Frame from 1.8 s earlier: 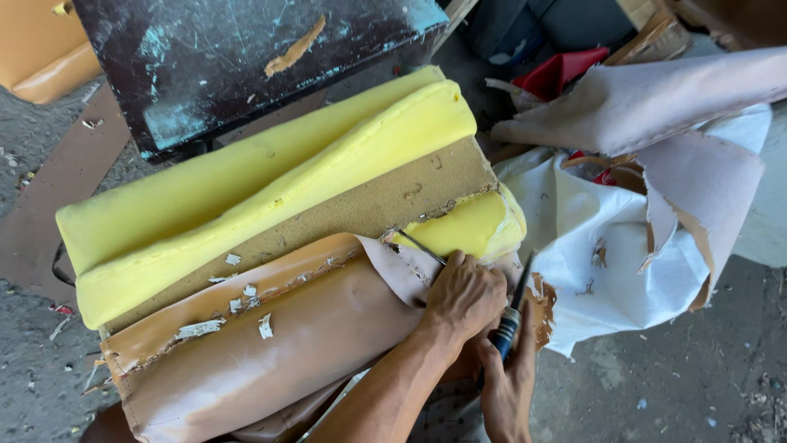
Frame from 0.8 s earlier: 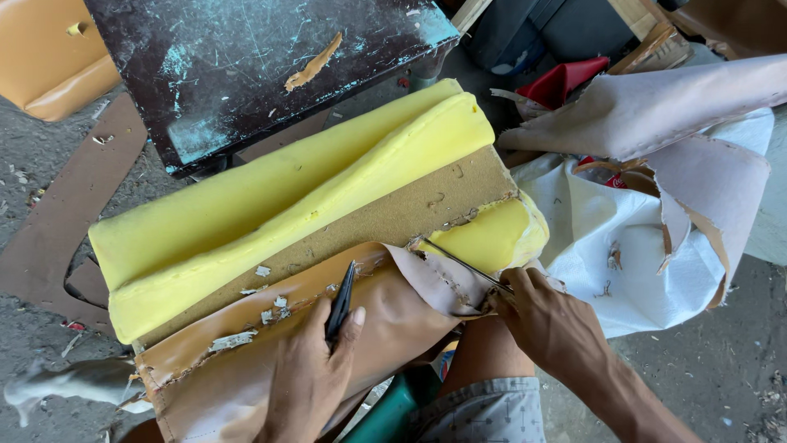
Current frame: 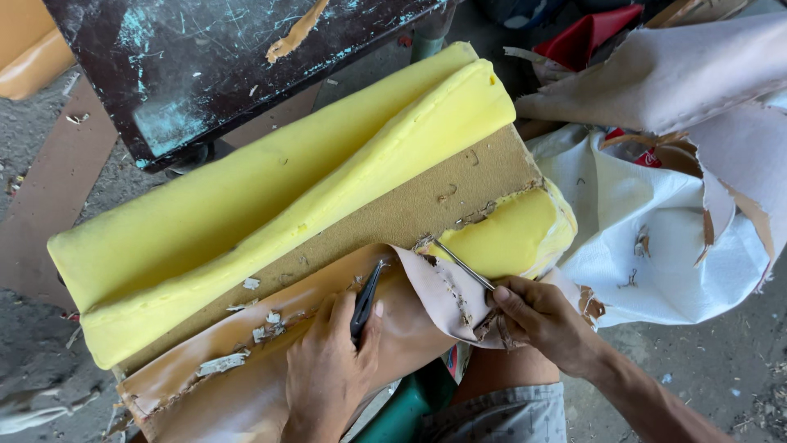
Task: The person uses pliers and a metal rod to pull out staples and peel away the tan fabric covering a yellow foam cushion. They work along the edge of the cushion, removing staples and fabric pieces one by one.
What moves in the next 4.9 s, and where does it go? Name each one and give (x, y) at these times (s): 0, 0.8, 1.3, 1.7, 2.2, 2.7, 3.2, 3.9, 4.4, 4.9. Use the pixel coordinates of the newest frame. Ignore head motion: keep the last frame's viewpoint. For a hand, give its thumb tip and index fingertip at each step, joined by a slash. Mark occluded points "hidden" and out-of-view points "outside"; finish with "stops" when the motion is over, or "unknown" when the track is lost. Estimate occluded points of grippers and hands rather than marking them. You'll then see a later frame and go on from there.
needle-nose pliers with blue and black handles: (362, 313) (357, 306) (424, 319) (445, 284) (421, 323) (403, 335) (427, 338) (418, 372) (302, 430) (392, 354)
metal rod screwdriver with grey handle: (489, 287) (488, 275) (555, 245) (488, 177) (492, 209) (487, 221) (538, 325) (501, 356) (478, 343) (500, 311)
tan fabric cover: (301, 345) (300, 340) (306, 359) (316, 357) (308, 373) (302, 369) (314, 350) (315, 382) (299, 374) (302, 364)
yellow foam cushion on a board frame: (326, 224) (326, 224) (326, 224) (326, 224) (326, 224) (326, 224) (326, 224) (341, 253) (338, 258) (339, 252)
left hand: (380, 310)/(356, 313) (380, 303)/(357, 306) (451, 268)/(437, 298) (468, 255)/(472, 272) (446, 311)/(446, 333) (432, 329)/(433, 356) (451, 330)/(451, 336) (442, 363)/(433, 389) (334, 409)/(327, 424) (435, 341)/(417, 295)
right hand: (495, 290)/(483, 313) (497, 276)/(503, 278) (570, 276)/(572, 261) (494, 190)/(493, 206) (474, 212)/(507, 227) (478, 226)/(508, 243) (521, 325)/(522, 300) (474, 396)/(508, 315) (469, 363)/(486, 336) (508, 330)/(509, 337)

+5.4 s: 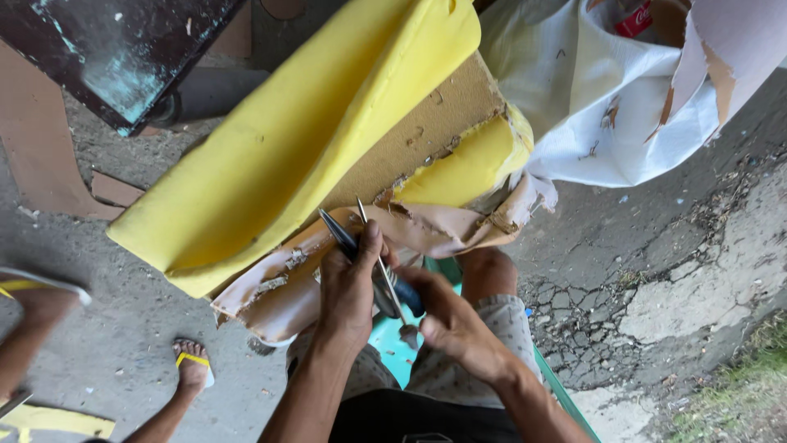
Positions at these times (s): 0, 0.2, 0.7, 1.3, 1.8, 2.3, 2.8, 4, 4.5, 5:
needle-nose pliers with blue and black handles: (366, 261) (376, 269) (504, 228) (484, 187) (469, 218) (467, 247) (408, 175) (375, 178) (429, 150) (413, 135)
metal rod screwdriver with grey handle: (387, 281) (401, 271) (362, 215) (362, 217) (331, 241) hidden hidden (229, 199) (228, 201) (230, 194)
tan fabric cover: (332, 265) (332, 265) (332, 265) (332, 265) (332, 265) (357, 289) (254, 207) (227, 245) stops
yellow foam cushion on a board frame: (338, 166) (338, 166) (338, 166) (338, 166) (338, 166) (360, 208) (271, 107) (189, 128) stops
left hand: (377, 228)/(388, 256) (378, 235)/(396, 254) (366, 219)/(361, 232) (373, 227)/(358, 212) (403, 232)/(382, 195) (418, 259)/(400, 227) (350, 189)/(320, 143) (313, 187)/(305, 170) stops
right hand: (419, 325)/(404, 274) (429, 364)/(394, 295) (512, 263)/(512, 273) (508, 209)/(518, 213) (462, 236)/(484, 243) (458, 256)/(467, 249) (394, 193)/(409, 188) (397, 191)/(376, 209) (456, 175)/(465, 171) (436, 161)/(439, 153)

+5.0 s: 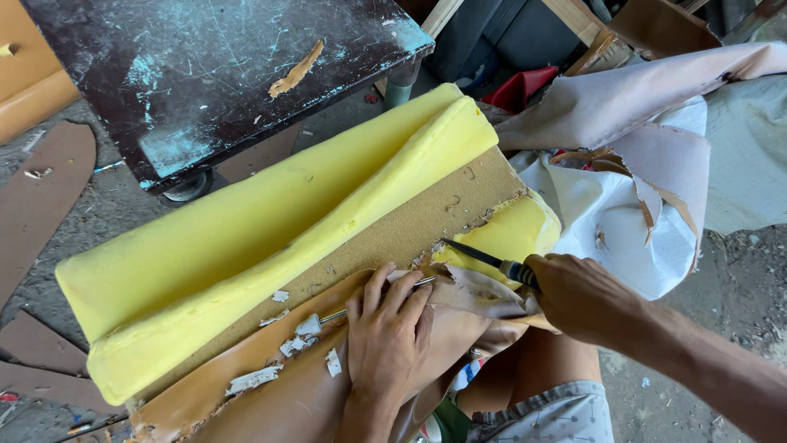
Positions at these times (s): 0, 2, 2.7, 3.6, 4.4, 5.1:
needle-nose pliers with blue and black handles: (514, 269) (526, 240) (500, 271) (483, 294) (519, 260) (507, 267)
metal rod screwdriver with grey handle: (342, 313) (364, 277) (341, 315) (333, 321) stops
left hand: (431, 309)/(426, 288) (452, 304)/(436, 259) (434, 305)/(438, 280) (421, 306)/(429, 284) (424, 319)/(427, 289) (424, 316)/(429, 287)
right hand: (541, 291)/(542, 284) (535, 270)/(545, 261) (509, 288)/(524, 285) (496, 286)/(486, 315) (526, 281)/(526, 290) (492, 282)/(513, 303)

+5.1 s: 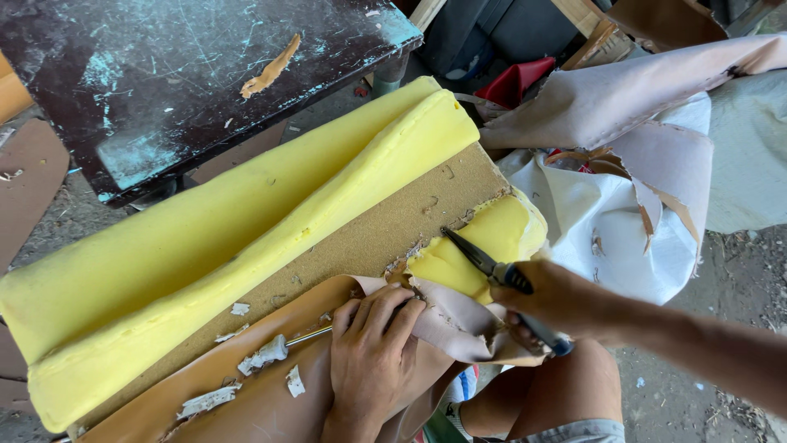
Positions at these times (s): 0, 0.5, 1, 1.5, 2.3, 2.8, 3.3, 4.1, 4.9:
needle-nose pliers with blue and black handles: (504, 276) (494, 285) (495, 280) (510, 268) (498, 293) (519, 290) (469, 337) (506, 342) (508, 367)
metal rod screwdriver with grey handle: (310, 335) (306, 336) (309, 337) (309, 334) (308, 334) (307, 338) (295, 332) (451, 275) (454, 278)
left hand: (413, 331)/(417, 301) (410, 326)/(414, 299) (412, 329)/(415, 302) (412, 333)/(416, 301) (406, 330)/(414, 299) (414, 334)/(412, 303) (304, 338)/(295, 320) (460, 286)/(437, 240) (462, 296)/(451, 242)
right hand: (488, 292)/(510, 316) (500, 283)/(494, 303) (508, 335)/(528, 274) (531, 319)/(531, 252) (529, 299)/(504, 326) (555, 337)/(538, 313) (479, 393)/(474, 345) (531, 392)/(510, 341) (487, 407)/(501, 363)

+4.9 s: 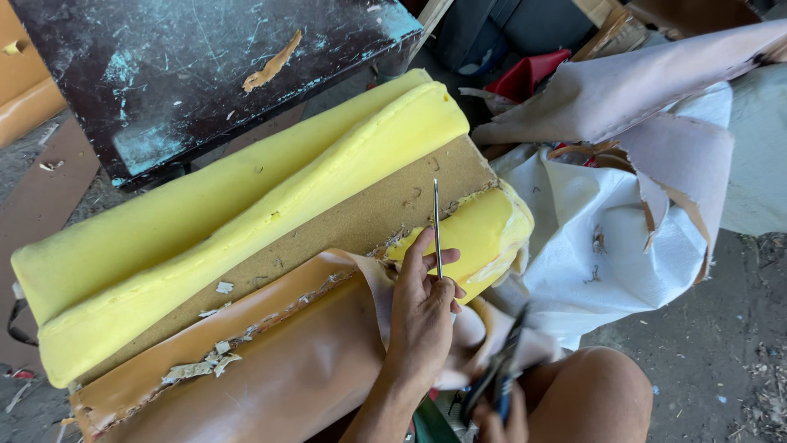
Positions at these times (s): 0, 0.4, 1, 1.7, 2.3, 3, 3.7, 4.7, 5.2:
needle-nose pliers with blue and black handles: (504, 363) (508, 364) (531, 302) (504, 389) (527, 336) (566, 308) (596, 327) (610, 330) hidden
metal rod screwdriver with grey handle: (439, 268) (443, 279) (443, 292) (437, 272) (452, 311) (443, 285) (458, 283) (455, 292) (446, 292)
left hand: (445, 285)/(438, 233) (444, 293)/(437, 251) (447, 304)/(449, 267) (453, 295)/(456, 280) (473, 316)/(450, 289) (502, 345)/(510, 307) (547, 327)/(513, 322) (539, 345)/(516, 335) (532, 328)/(506, 330)
right hand: (480, 402)/(498, 359) (488, 412)/(504, 365) (511, 331)/(522, 310) (480, 382)/(496, 354) (502, 370)/(536, 322) (531, 354)/(552, 312) (563, 349)/(592, 309) (571, 344)/(601, 302) (575, 353)/(605, 308)

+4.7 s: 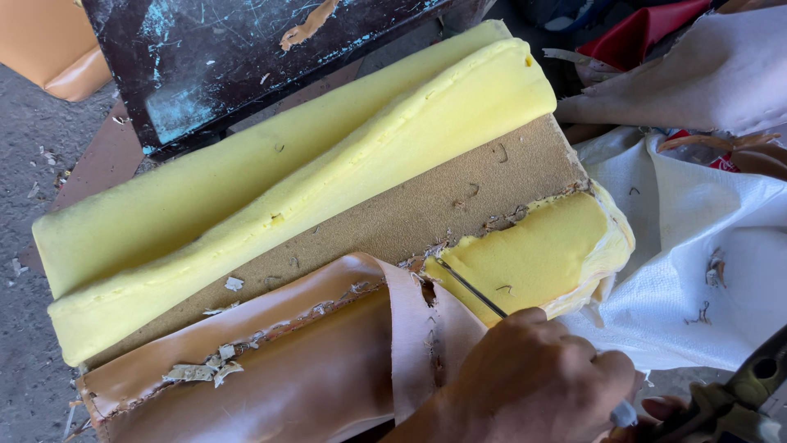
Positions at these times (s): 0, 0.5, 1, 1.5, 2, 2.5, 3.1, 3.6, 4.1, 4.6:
needle-nose pliers with blue and black handles: (732, 409) hidden hidden hidden hidden (587, 394) (677, 418) hidden hidden hidden
metal rod screwdriver with grey handle: (507, 316) (495, 313) (491, 310) (489, 305) (490, 303) (489, 292) (488, 298) (474, 307) (473, 298) (471, 294)
left hand: (617, 413)/(584, 389) (609, 385)/(570, 378) (609, 378)/(561, 376) (609, 374)/(566, 372) (588, 365)/(566, 363) (553, 340)/(542, 344) (591, 372)/(567, 361) (548, 415)/(523, 386) (546, 393)/(531, 370) (540, 368)/(526, 358)
right hand: (665, 415)/(719, 362) (670, 431)/(726, 372) (609, 421)/(664, 364) (584, 419)/(640, 360) (524, 392)/(576, 339) (551, 399)/(600, 337) (584, 410)/(641, 340) (498, 393)/(561, 340) (493, 390)/(559, 338) (492, 393)/(562, 348)

